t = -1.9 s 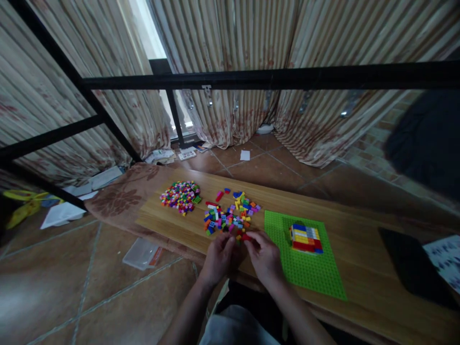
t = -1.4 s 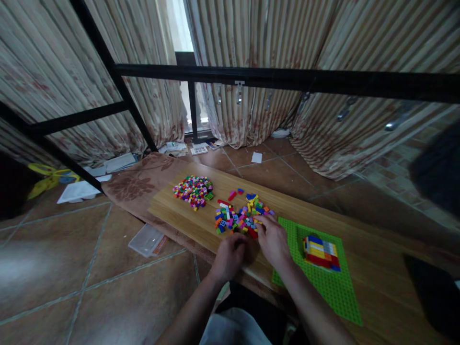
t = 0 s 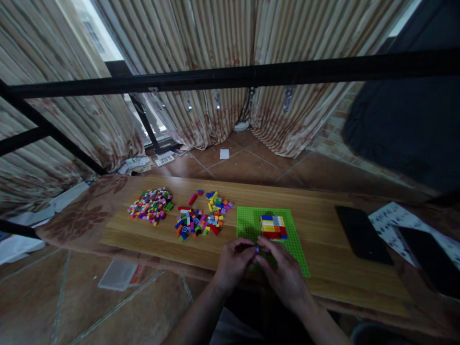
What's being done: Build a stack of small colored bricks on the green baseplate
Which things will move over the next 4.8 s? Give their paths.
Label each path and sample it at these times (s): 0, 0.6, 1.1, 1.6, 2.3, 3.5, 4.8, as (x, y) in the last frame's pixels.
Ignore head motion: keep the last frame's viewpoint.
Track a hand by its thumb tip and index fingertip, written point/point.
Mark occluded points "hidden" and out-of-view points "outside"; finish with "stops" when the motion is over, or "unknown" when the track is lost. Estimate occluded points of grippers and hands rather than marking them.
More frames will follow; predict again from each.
small purple brick: (257, 250) (277, 235) stops
left hand: (257, 248)/(256, 247) (278, 239)/(278, 235) (280, 238)/(282, 233) (276, 239)/(276, 229) (275, 241)/(274, 230) (269, 238)/(267, 224) (280, 235)/(259, 221)
right hand: (260, 257)/(257, 240) (302, 242)/(295, 234) (299, 242)/(291, 234) (295, 239)/(287, 233) (291, 240)/(286, 233) (282, 231)/(282, 228) (283, 228)/(282, 230)

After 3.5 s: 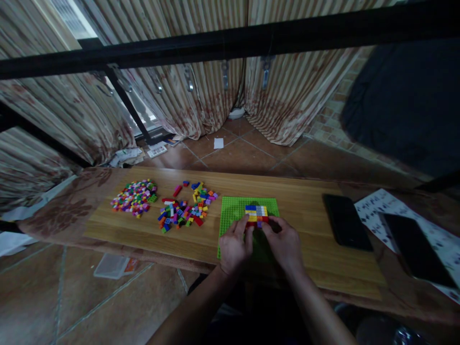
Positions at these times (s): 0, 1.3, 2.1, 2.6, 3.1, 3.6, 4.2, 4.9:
small purple brick: hidden hidden hidden hidden (214, 198) (219, 237) (249, 256) (256, 224)
left hand: (250, 228)/(249, 215) (262, 225)/(244, 211) (260, 223)/(247, 216) (198, 232)/(200, 225) (191, 237)/(196, 231) (215, 238)/(218, 232) (250, 256)/(249, 238) (251, 225)/(243, 210)
right hand: (263, 221)/(265, 218) (264, 218)/(265, 220) (260, 219)/(263, 219) (236, 207)/(235, 200) (214, 200)/(210, 200) (220, 243)/(215, 234) (249, 260)/(244, 253) (260, 230)/(256, 221)

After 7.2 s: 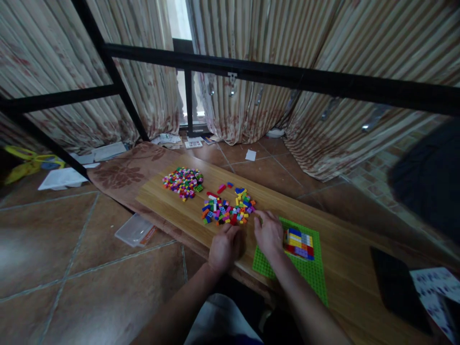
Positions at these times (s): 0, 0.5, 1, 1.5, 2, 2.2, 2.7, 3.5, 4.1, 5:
small orange brick: (253, 203) (252, 202) (279, 253) (292, 246) (297, 247) (299, 247) (297, 248) (294, 251) stops
left hand: (238, 234)/(243, 232) (237, 236)/(243, 235) (242, 235)/(246, 233) (285, 242)/(284, 237) (292, 244)/(291, 236) (293, 244)/(291, 237) (291, 243)/(291, 235) (263, 250)/(261, 237) (262, 263)/(264, 253) (293, 235)/(291, 225)
right hand: (257, 218)/(254, 213) (254, 205)/(250, 203) (283, 257)/(278, 249) (297, 252)/(291, 241) (316, 255)/(314, 243) (309, 248)/(310, 239) (303, 246)/(307, 238) (319, 283)/(317, 268) (316, 294)/(312, 276) (318, 240)/(309, 229)

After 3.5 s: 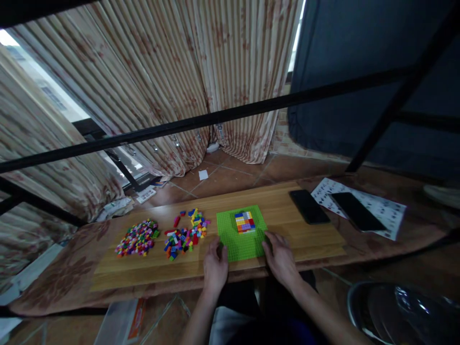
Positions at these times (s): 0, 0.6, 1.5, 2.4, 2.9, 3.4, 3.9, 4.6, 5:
red brick: (195, 240) (195, 240) (195, 240) (195, 240) (195, 240) (195, 240) (197, 245) (246, 228) (239, 224)
left hand: (223, 249)/(220, 240) (227, 259)/(227, 250) (238, 222)/(237, 215) (243, 224)/(242, 215) (239, 225)/(235, 217) (173, 264)/(173, 255) (170, 265)/(166, 254) (195, 259)/(193, 250) (229, 228)/(232, 225)
right hand: (266, 243)/(263, 233) (268, 252)/(263, 241) (251, 214)/(248, 210) (249, 222)/(244, 219) (250, 224)/(248, 221) (214, 238)/(209, 235) (197, 247)/(193, 246) (241, 231)/(239, 224) (240, 225)/(235, 215)

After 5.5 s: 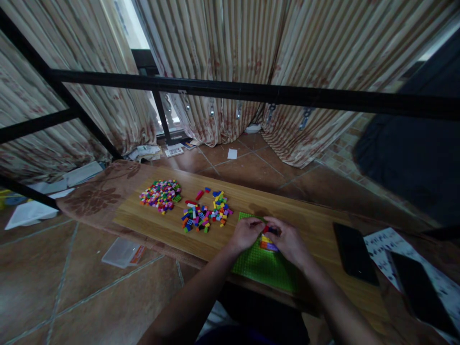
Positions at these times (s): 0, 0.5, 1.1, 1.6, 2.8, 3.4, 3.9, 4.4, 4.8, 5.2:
long red brick: (191, 202) (191, 202) (191, 202) (191, 202) (191, 202) (191, 202) (191, 202) (189, 205) (188, 204) (230, 242)
white brick: (191, 206) (191, 206) (191, 206) (191, 206) (191, 206) (191, 206) (191, 206) (190, 207) (205, 221) (233, 246)
left hand: (263, 225)/(267, 227) (264, 227)/(267, 227) (263, 227)/(267, 227) (263, 225)/(267, 227) (264, 226)/(267, 228) (215, 237)/(217, 235) (182, 227)/(186, 224) (185, 208)/(190, 207) (186, 212)/(190, 210) (225, 254)/(224, 252)
right hand: (266, 232)/(263, 219) (266, 232)/(260, 220) (280, 231)/(277, 219) (284, 233)/(278, 227) (287, 230)/(279, 226) (276, 255)/(283, 229) (266, 248)/(270, 225) (284, 255)/(290, 240) (278, 252)/(281, 240) (224, 245)/(224, 237)

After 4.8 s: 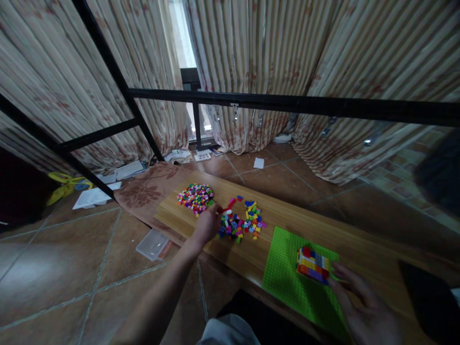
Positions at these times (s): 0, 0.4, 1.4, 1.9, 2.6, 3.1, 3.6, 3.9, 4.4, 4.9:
long red brick: (224, 210) (270, 258) (226, 250) (231, 244) (234, 242) stops
white brick: (241, 230) (274, 263) (247, 235) stops
pink brick: (230, 205) (230, 205) (230, 205) (230, 206) (248, 263) (254, 299) (232, 261) (243, 254) (243, 254) hidden
small red brick: (234, 201) (234, 201) (234, 201) (238, 218) (248, 253) (257, 282) (256, 255) (250, 241) stops
left hand: (222, 217)/(225, 215) (267, 270)/(264, 267) (224, 258)/(228, 255) (227, 251)/(234, 249) (249, 265)/(252, 257) (260, 300)/(257, 299) (241, 263)/(243, 264) (229, 237)/(229, 231) (218, 225)/(219, 224) (219, 229)/(217, 222)
right hand: (331, 282)/(331, 267) (265, 260)/(262, 250) (252, 234)/(246, 229) (234, 207)/(227, 206) (249, 261)/(244, 256) (256, 293)/(251, 292) (255, 264)/(252, 262) (250, 246)/(246, 239) (247, 255)/(242, 249) (245, 262)/(239, 255)

